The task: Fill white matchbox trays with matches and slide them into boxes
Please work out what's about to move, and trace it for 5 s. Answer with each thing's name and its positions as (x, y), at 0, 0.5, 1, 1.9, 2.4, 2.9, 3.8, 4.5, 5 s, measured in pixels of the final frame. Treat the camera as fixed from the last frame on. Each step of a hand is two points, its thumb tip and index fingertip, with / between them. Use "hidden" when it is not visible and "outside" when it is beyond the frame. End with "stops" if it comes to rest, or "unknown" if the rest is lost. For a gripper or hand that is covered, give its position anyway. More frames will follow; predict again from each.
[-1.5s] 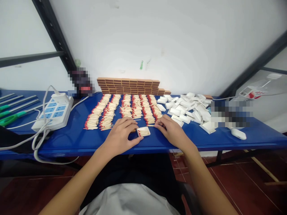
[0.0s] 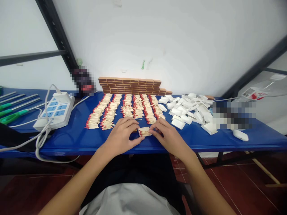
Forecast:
red-tipped match: hidden hidden (153, 124) (153, 124) (152, 125) (146, 129) hidden hidden hidden
right hand: (151, 130)/(150, 132) (156, 123)/(155, 123) (156, 123)/(156, 125) (156, 124)/(156, 126) (156, 123)/(156, 125) (152, 127)/(151, 129) (151, 129)/(148, 131) (157, 125)/(157, 126) (156, 124)/(155, 124)

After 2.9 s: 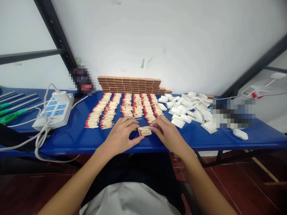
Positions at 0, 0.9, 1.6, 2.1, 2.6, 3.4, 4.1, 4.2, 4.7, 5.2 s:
red-tipped match: hidden hidden hidden hidden hidden hidden (151, 124) (151, 124) (151, 126) (144, 129)
right hand: (151, 127)/(151, 129) (151, 128)/(148, 130) (157, 124)/(156, 125) (156, 123)/(154, 123) (156, 123)/(156, 126) (156, 122)/(153, 122) (156, 124)/(155, 126) (155, 125)/(155, 127) (155, 124)/(156, 127) (149, 127)/(148, 129)

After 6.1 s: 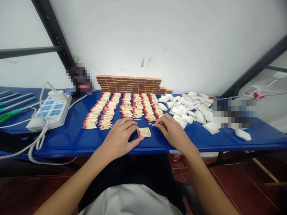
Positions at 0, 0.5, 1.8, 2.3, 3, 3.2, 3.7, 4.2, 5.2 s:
red-tipped match: hidden hidden hidden (153, 126) (144, 130) hidden hidden hidden hidden
right hand: (156, 123)/(156, 126) (156, 124)/(157, 127) (157, 122)/(157, 125) (157, 124)/(159, 127) (148, 129)/(149, 131) (155, 123)/(154, 124) (154, 123)/(155, 125) (153, 122)/(155, 124) (154, 122)/(151, 121)

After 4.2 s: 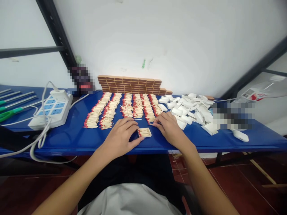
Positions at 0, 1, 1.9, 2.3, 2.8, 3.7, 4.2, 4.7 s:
right hand: (154, 123)/(155, 125) (155, 122)/(152, 122) (152, 123)/(151, 124) (155, 121)/(152, 121) (155, 121)/(153, 123) (155, 121)/(152, 120) (153, 123)/(152, 125) (154, 120)/(151, 120)

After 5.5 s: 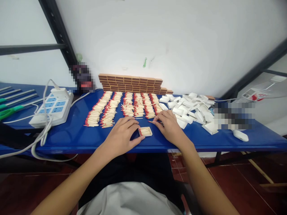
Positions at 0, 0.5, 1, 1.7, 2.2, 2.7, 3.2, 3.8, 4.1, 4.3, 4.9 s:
white matchbox tray with matches: (145, 131) (145, 132) (145, 131) (145, 132) (145, 132) (145, 132) (145, 131) (146, 130) (135, 126) (125, 126) (128, 130)
orange-brown matchbox sleeve: hidden hidden hidden hidden hidden hidden hidden hidden (126, 128) (133, 126) (142, 129)
red-tipped match: (151, 122) (144, 129) hidden hidden hidden hidden hidden hidden hidden hidden hidden
left hand: (144, 136)/(140, 130) (144, 136)/(141, 129) (144, 136)/(141, 130) (144, 136)/(141, 130) (143, 136)/(141, 131) (143, 136)/(141, 129) (143, 136)/(141, 129) (143, 134)/(141, 128) (132, 131)/(130, 125) (123, 130)/(119, 126) (126, 135)/(123, 130)
right hand: (154, 121)/(154, 123) (147, 128)/(148, 129) (150, 131)/(151, 133) (148, 130)/(139, 131) (148, 131)/(139, 135) (151, 131)/(142, 132) (152, 129)/(143, 130) (175, 119)/(173, 118) (146, 129)/(143, 121) (134, 132)/(131, 122) (146, 135)/(144, 126)

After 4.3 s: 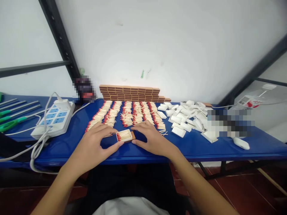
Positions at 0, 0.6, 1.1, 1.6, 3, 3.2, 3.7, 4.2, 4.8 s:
white matchbox tray with matches: (124, 136) (128, 140) (130, 140) hidden hidden hidden hidden hidden hidden
orange-brown matchbox sleeve: (132, 136) (141, 139) (142, 139) (135, 151) (169, 98) stops
orange-brown matchbox sleeve: hidden hidden hidden hidden hidden hidden (162, 95) (153, 109) (127, 138)
left hand: (122, 141)/(119, 136) (126, 145)/(123, 140) (127, 146)/(126, 137) (135, 165)/(135, 147) (132, 149)/(134, 145) (131, 150)/(132, 145) (131, 150)/(133, 146) (128, 144)/(127, 129) (128, 140)/(129, 133)
right hand: (134, 142)/(131, 132) (146, 145)/(144, 135) (147, 145)/(145, 134) (140, 157)/(135, 143) (169, 98)/(170, 96) (165, 98)/(166, 96) (162, 96)/(161, 97) (152, 112)/(150, 113) (162, 114)/(165, 117)

